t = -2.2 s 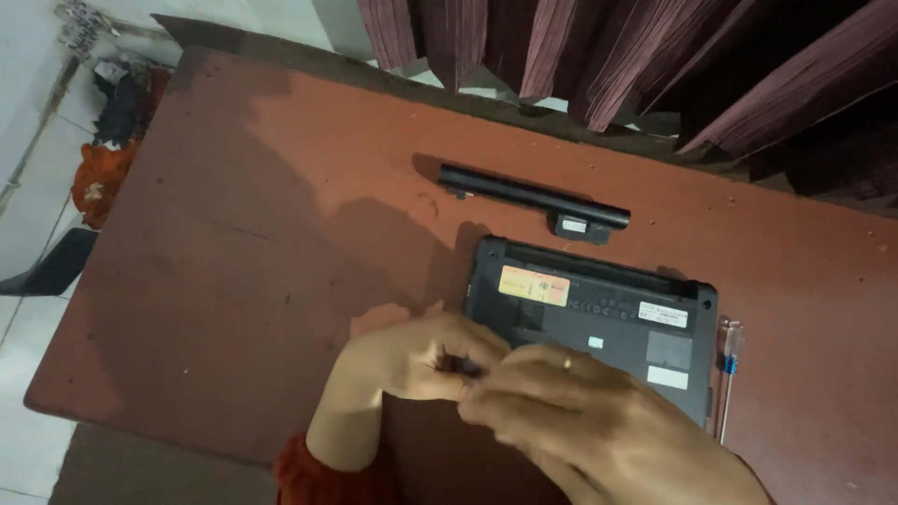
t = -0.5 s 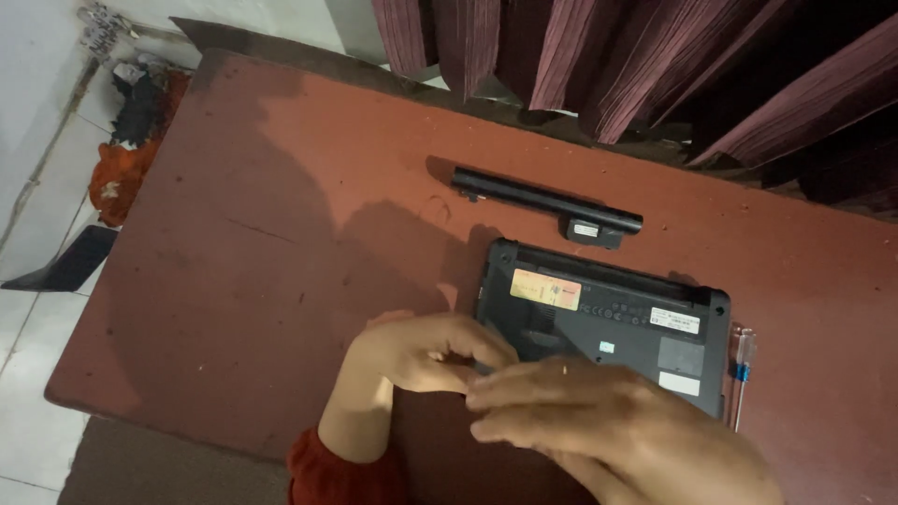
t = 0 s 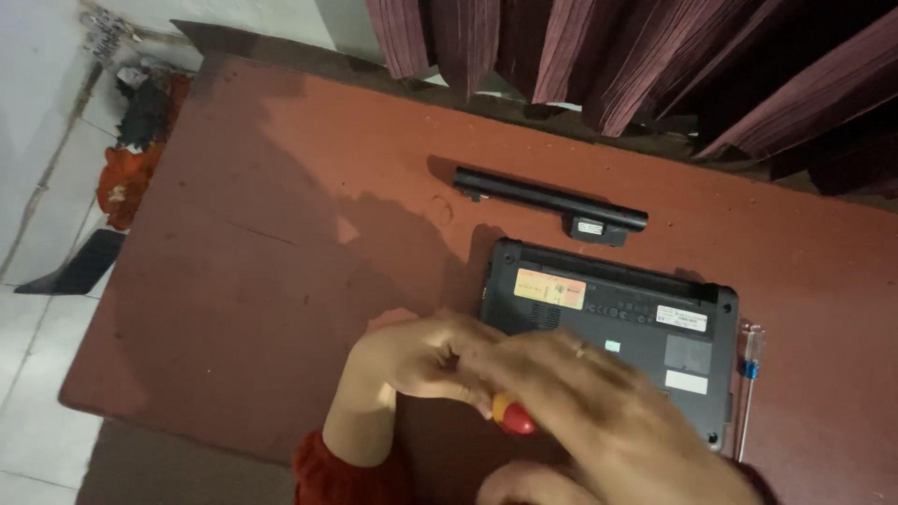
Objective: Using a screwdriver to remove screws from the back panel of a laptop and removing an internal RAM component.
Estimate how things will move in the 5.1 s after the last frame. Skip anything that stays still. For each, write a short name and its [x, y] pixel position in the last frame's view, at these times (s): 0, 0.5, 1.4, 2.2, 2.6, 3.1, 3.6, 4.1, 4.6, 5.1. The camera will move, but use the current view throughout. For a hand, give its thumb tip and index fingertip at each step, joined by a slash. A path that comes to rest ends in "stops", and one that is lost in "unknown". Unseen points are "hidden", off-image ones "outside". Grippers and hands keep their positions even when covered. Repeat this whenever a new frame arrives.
yellow screwdriver with red cap: [502, 408] [509, 399] [504, 398] [499, 407] [504, 413] [500, 402] [514, 407] [526, 412] [805, 479] [769, 460]
left hand: [492, 407]/[524, 397] [503, 412]/[521, 389] [501, 431]/[521, 400] [485, 428]/[524, 398] [495, 407]/[524, 405] [486, 429]/[525, 401] [483, 416]/[500, 431] [519, 319]/[537, 303] [639, 434]/[649, 388] [639, 435]/[652, 392]
right hand: [487, 482]/[467, 353] [466, 413]/[526, 359] [447, 412]/[541, 395] [456, 422]/[518, 371] [528, 447]/[507, 384] [486, 432]/[506, 409] [444, 461]/[440, 389] [535, 438]/[538, 403] [802, 475]/outside [763, 463]/[780, 478]

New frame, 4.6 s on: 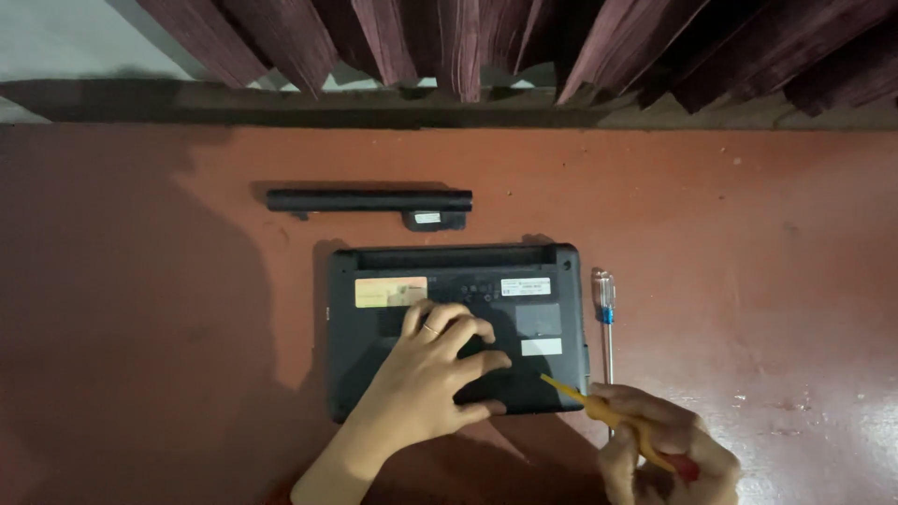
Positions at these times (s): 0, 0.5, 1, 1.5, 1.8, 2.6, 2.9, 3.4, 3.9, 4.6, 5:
yellow screwdriver with red cap: [620, 424] [595, 412] [546, 423] [555, 375] [557, 374] [556, 413] [572, 382] [575, 387] [555, 389] [570, 392] [546, 418]
left hand: [503, 410]/[504, 364] [503, 411]/[509, 366] [501, 408]/[502, 367] [551, 391]/[564, 369] [564, 389]/[562, 366] [587, 393]/[549, 396] [593, 394]/[557, 363] [580, 399]/[568, 372] [594, 386]/[543, 391] [548, 410]/[530, 343] [451, 411]/[447, 368]
right hand: [618, 420]/[636, 449] [592, 415]/[603, 427] [524, 425]/[525, 411] [598, 403]/[576, 397] [584, 425]/[576, 394] [576, 456]/[548, 439] [585, 408]/[566, 379] [577, 428]/[564, 405] [568, 437]/[552, 416] [570, 423]/[569, 395] [562, 443]/[562, 466]

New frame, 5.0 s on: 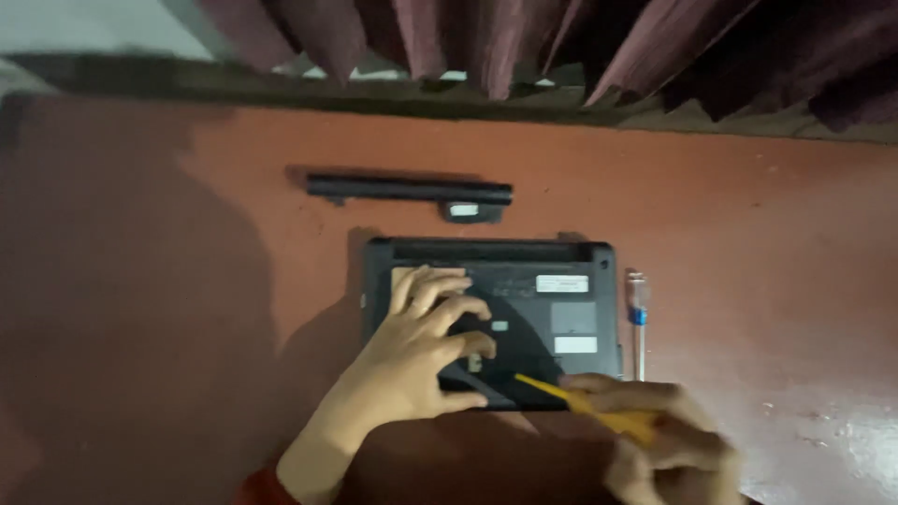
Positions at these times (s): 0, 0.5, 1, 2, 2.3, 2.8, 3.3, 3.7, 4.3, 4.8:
yellow screwdriver with red cap: [606, 415] [518, 410] [507, 412] [493, 408] [494, 417] [511, 394] [505, 367] [501, 403] [504, 384] [489, 394]
left hand: [489, 406]/[486, 363] [484, 401]/[475, 367] [485, 401]/[476, 368] [486, 385]/[504, 393] [504, 398]/[488, 380] [494, 378]/[511, 378] [501, 373]/[515, 360] [521, 395]/[511, 371] [515, 400]/[504, 383] [506, 385]/[485, 384]
right hand: [630, 440]/[620, 465] [524, 423]/[552, 474] [509, 428]/[528, 482] [481, 432]/[458, 404] [497, 448]/[462, 406] [537, 404]/[484, 385] [520, 388]/[498, 348] [508, 484]/[453, 447] [509, 452]/[468, 419] [502, 455]/[454, 440]

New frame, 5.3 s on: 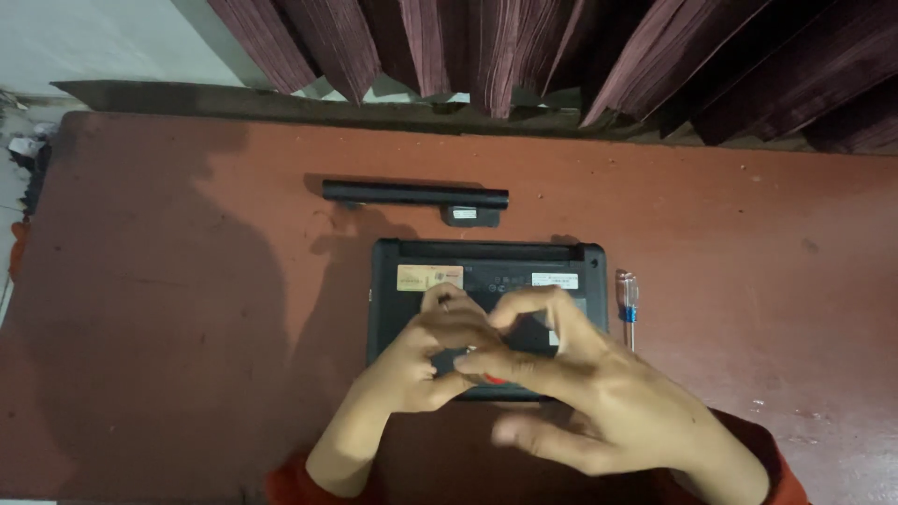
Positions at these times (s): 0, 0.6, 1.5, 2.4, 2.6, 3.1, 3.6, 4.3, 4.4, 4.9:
yellow screwdriver with red cap: [491, 375] [511, 363] [628, 336] [656, 330] stops
clear and blue handled screwdriver: [631, 328] [631, 328] [631, 328] [722, 343] [717, 360] [694, 383] [673, 388] [687, 360] [694, 360] [751, 349]
small black RAM cover panel: [520, 371] [520, 371] [520, 371] [520, 371] [520, 371] [520, 371] [520, 371] [520, 371] [520, 371] [526, 415]
left hand: [495, 360]/[503, 369] [519, 347]/[490, 348] [561, 398]/[503, 327] [572, 409]/[523, 353] [573, 407]/[522, 353] [561, 412]/[525, 352] [573, 406]/[526, 350] [574, 406]/[529, 349] [575, 407]/[529, 349] [527, 430]/[541, 428]
right hand: [504, 421]/[466, 367] [524, 382]/[497, 337] [660, 344]/[653, 293] [727, 326]/[720, 322] [718, 367]/[762, 342] [679, 389]/[767, 395] [647, 378]/[758, 391] [685, 343]/[746, 351] [698, 343]/[766, 346] [744, 326]/[810, 289]

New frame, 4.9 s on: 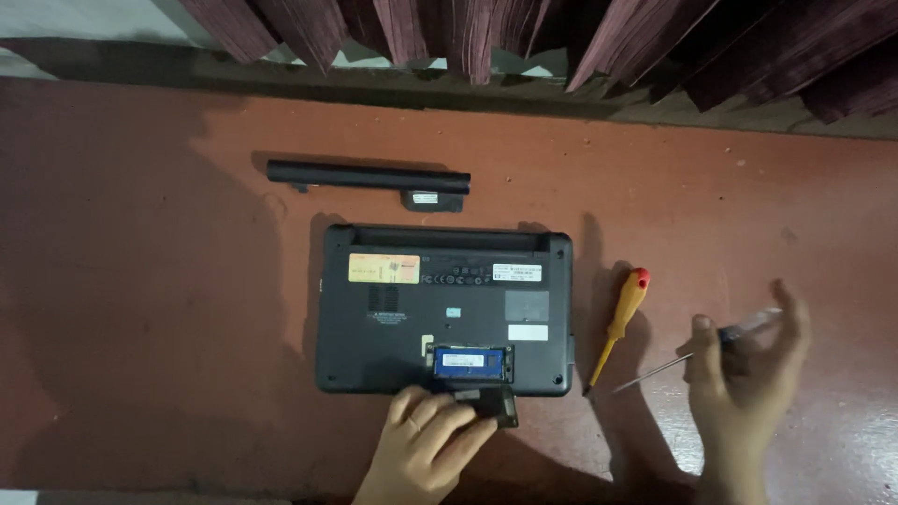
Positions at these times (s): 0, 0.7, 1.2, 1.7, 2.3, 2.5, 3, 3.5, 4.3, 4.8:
clear and blue handled screwdriver: [706, 346] [615, 360] stops
small black RAM cover panel: [478, 407] [376, 403] [345, 387] [472, 403] [427, 400] [445, 392] [452, 367] [476, 354] [460, 356] [460, 362]
left hand: [477, 423]/[490, 422] [371, 384]/[407, 379] [332, 366]/[396, 316] [500, 383]/[475, 382] [451, 414]/[444, 369] [483, 427]/[459, 355] [459, 425]/[412, 341] [425, 405]/[394, 346] [424, 401]/[402, 349] [471, 407]/[458, 353]
right hand: [702, 322]/[771, 287] [626, 319]/[644, 289] [647, 316]/[660, 298] [643, 316]/[643, 299] [516, 380]/[518, 353] [496, 391]/[485, 368] [477, 396]/[494, 344] [531, 368]/[515, 350] [503, 365]/[483, 339] [501, 360]/[487, 333]

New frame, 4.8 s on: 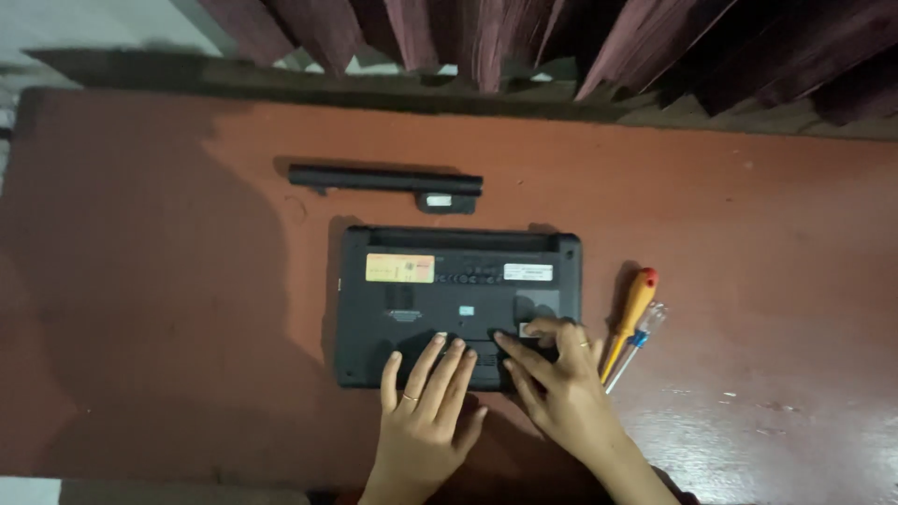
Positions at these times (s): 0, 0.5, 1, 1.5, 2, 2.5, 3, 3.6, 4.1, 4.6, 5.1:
yellow screwdriver with red cap: [629, 320] [629, 320] [635, 318] [596, 367] [564, 383] [572, 384] [567, 386] [567, 372] [571, 361] [537, 356] [550, 367]
left hand: [487, 404]/[475, 352] [509, 415]/[504, 359] [515, 392]/[516, 352] [508, 376]/[519, 351] [519, 387]/[512, 356] [530, 392]/[528, 327] [558, 370]/[587, 360] [551, 357]/[573, 350] [567, 372]/[569, 361] [541, 380]/[563, 362] [454, 388]/[443, 336]
right hand: [516, 359]/[502, 333] [657, 314]/[669, 287] [629, 311]/[666, 262] [593, 373]/[638, 360] [545, 390]/[558, 384] [545, 373]/[597, 393] [600, 412]/[556, 368] [578, 410]/[551, 340] [536, 364]/[611, 378] [574, 387]/[542, 359] [545, 356]/[590, 367]

